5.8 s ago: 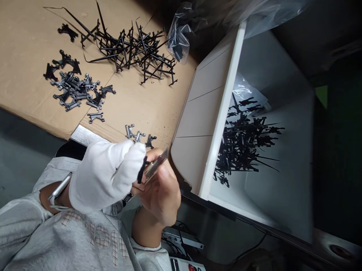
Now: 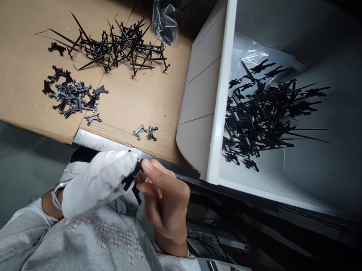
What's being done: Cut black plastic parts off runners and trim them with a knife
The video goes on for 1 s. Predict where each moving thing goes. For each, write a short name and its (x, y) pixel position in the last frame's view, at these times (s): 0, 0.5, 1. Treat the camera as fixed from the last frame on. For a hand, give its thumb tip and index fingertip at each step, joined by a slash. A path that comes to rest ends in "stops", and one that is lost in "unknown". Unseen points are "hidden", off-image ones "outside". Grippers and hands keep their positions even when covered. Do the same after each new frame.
utility knife: (145, 178) (143, 177) (162, 167)
right hand: (135, 179)/(141, 153) (139, 177)/(138, 155) (144, 175)/(142, 154)

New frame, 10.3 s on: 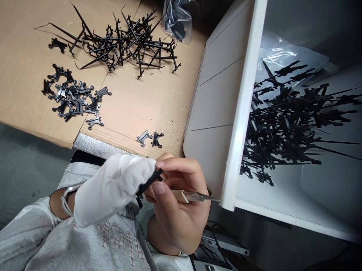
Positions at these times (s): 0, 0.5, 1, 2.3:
utility knife: (186, 196) (184, 195) (179, 196) (112, 221)
black plastic part: (150, 181) (155, 174) (152, 169) hidden
left hand: (156, 166)/(139, 187) (156, 161)/(138, 191) (139, 167)/(145, 175) (91, 100)/(94, 92)
right hand: (152, 177)/(156, 171) (150, 175)/(152, 172) (130, 183)/(147, 178) (122, 201)/(111, 206)

